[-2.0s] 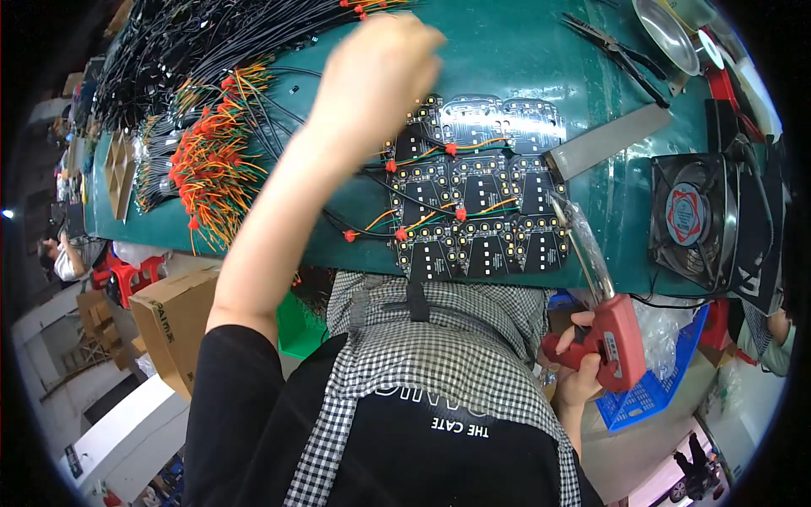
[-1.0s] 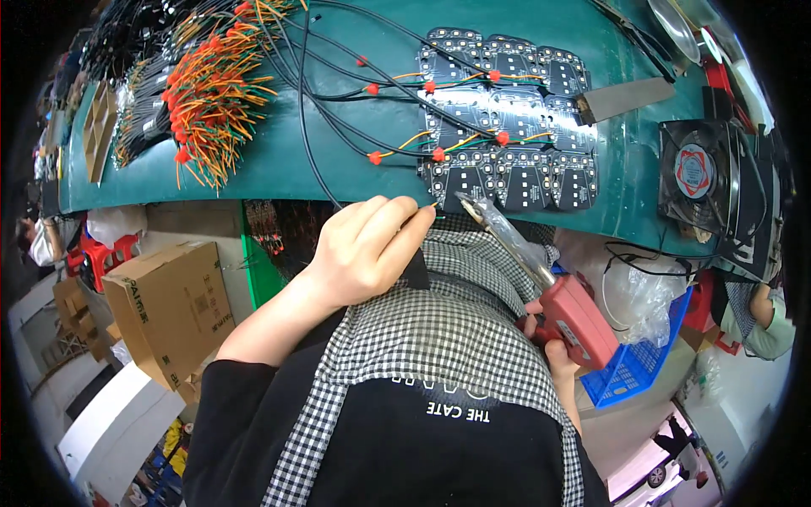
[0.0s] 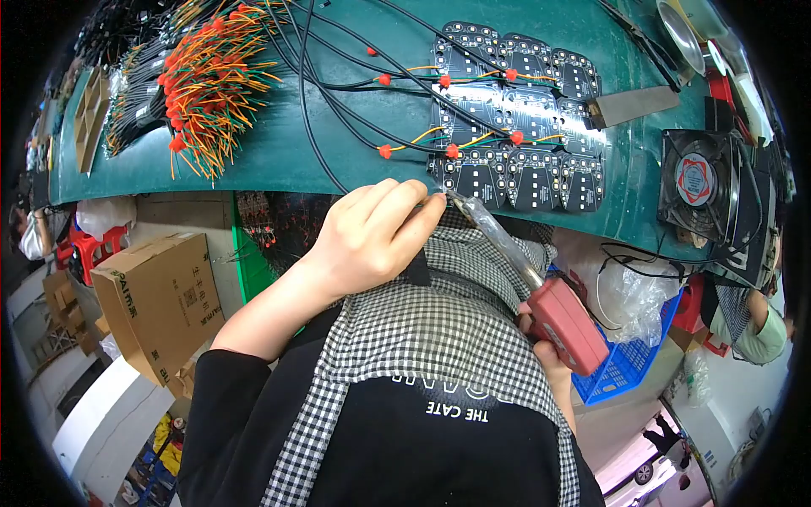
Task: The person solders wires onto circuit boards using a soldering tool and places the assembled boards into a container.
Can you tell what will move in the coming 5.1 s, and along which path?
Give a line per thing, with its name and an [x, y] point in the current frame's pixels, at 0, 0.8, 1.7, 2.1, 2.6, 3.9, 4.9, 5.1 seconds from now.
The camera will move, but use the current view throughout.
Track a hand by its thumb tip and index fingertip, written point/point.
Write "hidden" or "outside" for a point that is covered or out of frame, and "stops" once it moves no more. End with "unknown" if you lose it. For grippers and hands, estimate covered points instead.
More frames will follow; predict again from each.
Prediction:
red soldering gun: [563, 317] [566, 319] [591, 311] [605, 317] [601, 322] [593, 324] [584, 323] [581, 323]
black cable with red plug: hidden hidden hidden outside [380, 158] [364, 164] [382, 163] [385, 163]
left hand: [413, 224]/[439, 193] [411, 232]/[434, 203] [423, 53]/[433, 29] outside [489, 198]/[502, 190] [482, 195]/[484, 184] unknown
right hand: [518, 350]/[539, 298] [527, 351]/[541, 293] [566, 349]/[559, 287] [582, 350]/[576, 291] [579, 358]/[573, 295] [568, 358]/[574, 287] [553, 354]/[566, 287] [546, 351]/[562, 291]

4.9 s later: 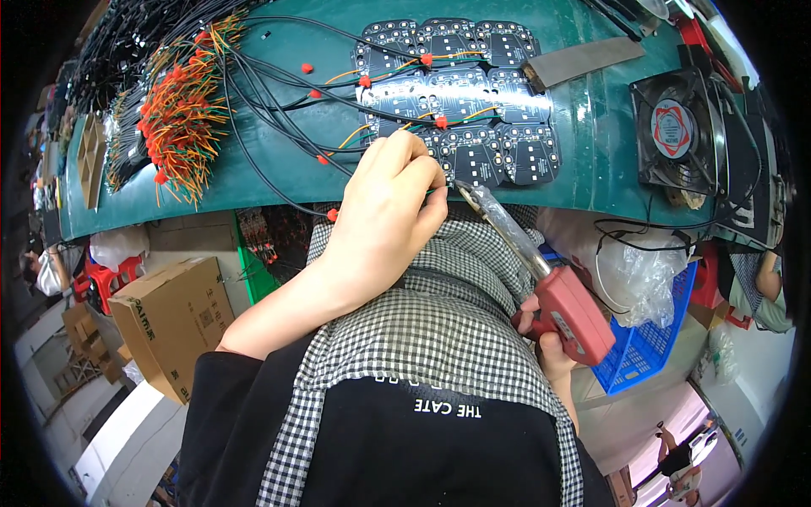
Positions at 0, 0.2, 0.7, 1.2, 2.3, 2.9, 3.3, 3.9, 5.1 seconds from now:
red soldering gun: [569, 307] [567, 307] [584, 300] [602, 282] [595, 307] [588, 315] [596, 314] [583, 320] [648, 189]
black cable with red plug: [338, 170] [341, 169] [336, 168] [355, 204] stops
black cable with red plug: hidden hidden hidden outside [377, 171] [377, 171] [381, 163] [382, 162] [356, 118]
right hand: [533, 342]/[548, 270] [527, 340]/[545, 274] [558, 341]/[556, 276] [582, 316]/[578, 260] [568, 338]/[569, 275] [547, 346]/[564, 289] [572, 340]/[572, 283] [546, 345]/[565, 292] [671, 223]/[630, 162]

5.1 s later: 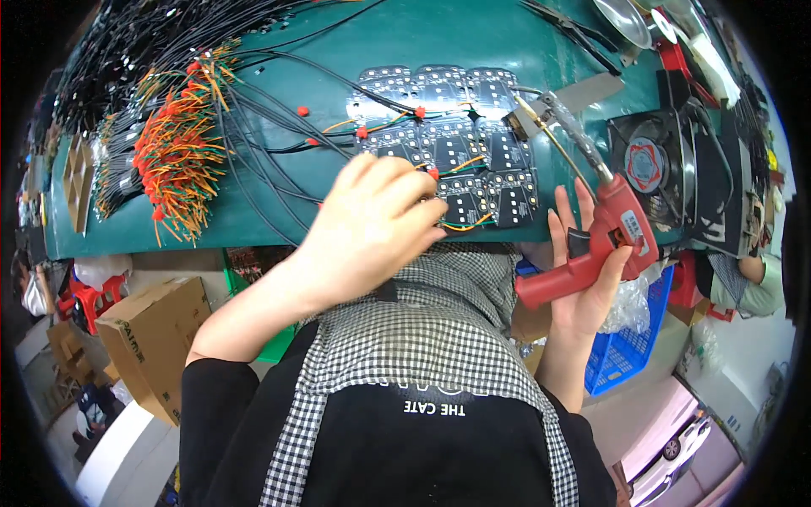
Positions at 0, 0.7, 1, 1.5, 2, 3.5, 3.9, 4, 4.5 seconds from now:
red soldering gun: [618, 222] [585, 327] [577, 330] [577, 329] [574, 325] [609, 283] [601, 285] [597, 286] [606, 302]
black cable with red plug: [345, 155] [358, 183] [368, 184] [363, 189] [363, 192] [303, 65] stops
left hand: [422, 238]/[437, 207] [452, 241]/[469, 222] [454, 238]/[471, 222] [450, 234]/[468, 222] [452, 240]/[468, 223] unknown
right hand: [637, 254]/[603, 194] [567, 360]/[558, 309] [557, 364]/[552, 310] [558, 360]/[553, 304] [553, 358]/[550, 303] [601, 305]/[590, 267] [592, 310]/[580, 270] [590, 312]/[581, 272] [596, 327]/[591, 285]

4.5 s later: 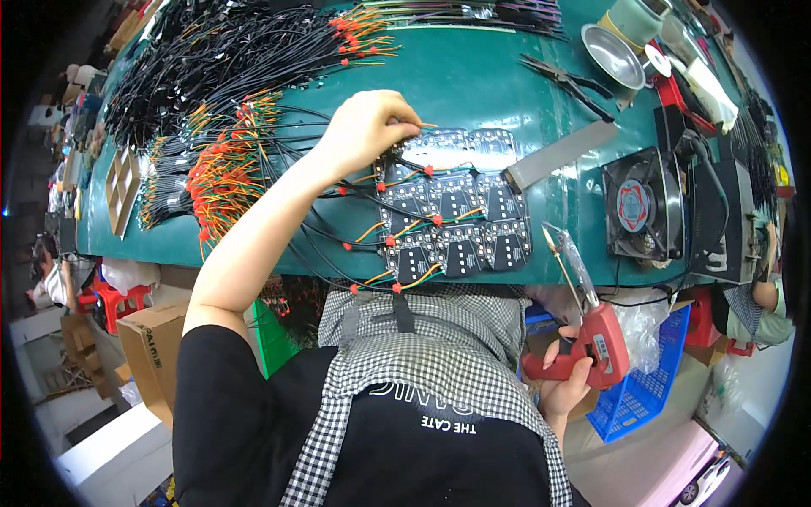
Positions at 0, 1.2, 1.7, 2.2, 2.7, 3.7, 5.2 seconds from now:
red soldering gun: [601, 337] [570, 368] [575, 364] [580, 363] [574, 361] [614, 324] [618, 175]
black cable with red plug: [329, 281] [329, 281] [329, 281] [329, 281] [329, 281] [329, 281] [347, 279]
black cable with red plug: [319, 123] [378, 263] [378, 263] [381, 259] [379, 264] [377, 263] hidden
left hand: [413, 128]/[414, 121] [450, 287]/[477, 266] [449, 285]/[477, 266] [462, 281]/[481, 261] [469, 259]/[471, 254] [464, 263]/[468, 246] [379, 222]/[406, 177]
right hand: [590, 360]/[588, 321] [548, 386]/[544, 351] [554, 392]/[547, 343] [562, 395]/[553, 340] [553, 388]/[550, 336] [618, 368]/[597, 299] [637, 187]/[616, 144]

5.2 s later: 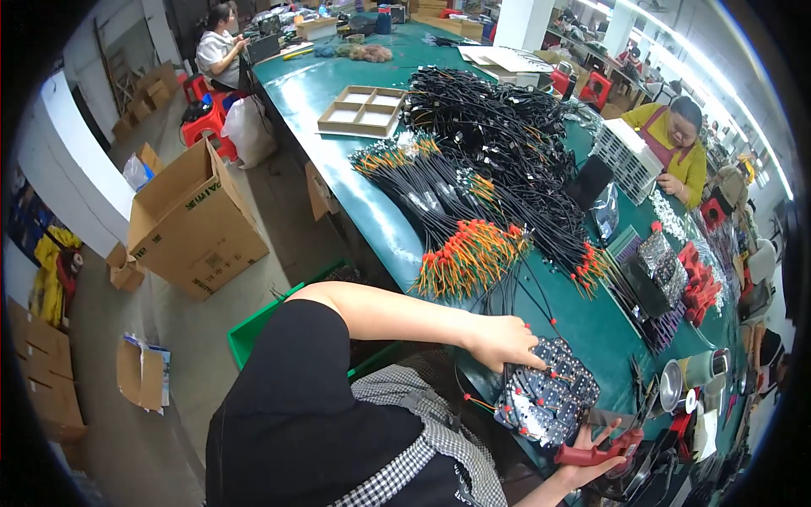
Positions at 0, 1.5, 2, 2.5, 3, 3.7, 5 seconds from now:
red soldering gun: [621, 447] [609, 452] [609, 461] [602, 459] [593, 464] [566, 448] [557, 456]
black circuit board panel: [547, 390] [267, 247] [329, 301] hidden hidden hidden hidden
black cable with red plug: hidden hidden hidden hidden [535, 261] [500, 304] [502, 307]
left hand: [501, 372]/[543, 367] [214, 256]/[226, 236] [307, 333]/[309, 301] [422, 333]/[428, 332] [575, 304]/[578, 297] [518, 350]/[533, 348] [517, 353]/[537, 350]
right hand: [628, 457]/[632, 432] [611, 464]/[626, 436] [613, 471]/[620, 441] [602, 470]/[606, 440] [597, 478]/[597, 446] [541, 451]/[548, 436] [537, 454]/[545, 443]

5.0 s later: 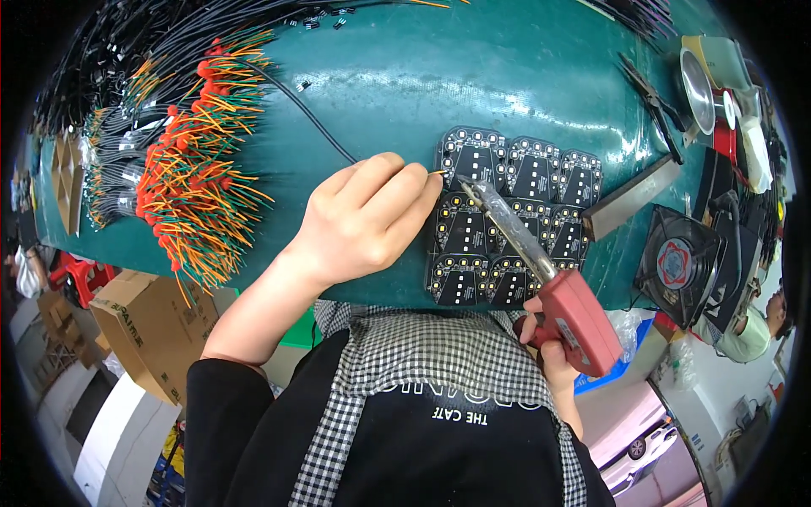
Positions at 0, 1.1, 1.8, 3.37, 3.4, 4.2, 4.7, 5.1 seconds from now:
red soldering gun: [575, 312] [570, 315] [633, 305] [653, 314] [654, 315] [644, 316] stops
black cable with red plug: [332, 139] [329, 139] [324, 120] stops
bundle of black cables with red plugs: [222, 25] [222, 25] hidden outside outside outside outside outside
left hand: [406, 200]/[433, 175] [412, 204]/[432, 184] [339, 166]/[336, 160] outside outside outside outside outside
right hand: [536, 349]/[554, 270] [526, 350]/[546, 279] [624, 330]/[609, 276] [647, 329]/[633, 288] [647, 329]/[633, 288] [634, 335]/[632, 293] stops

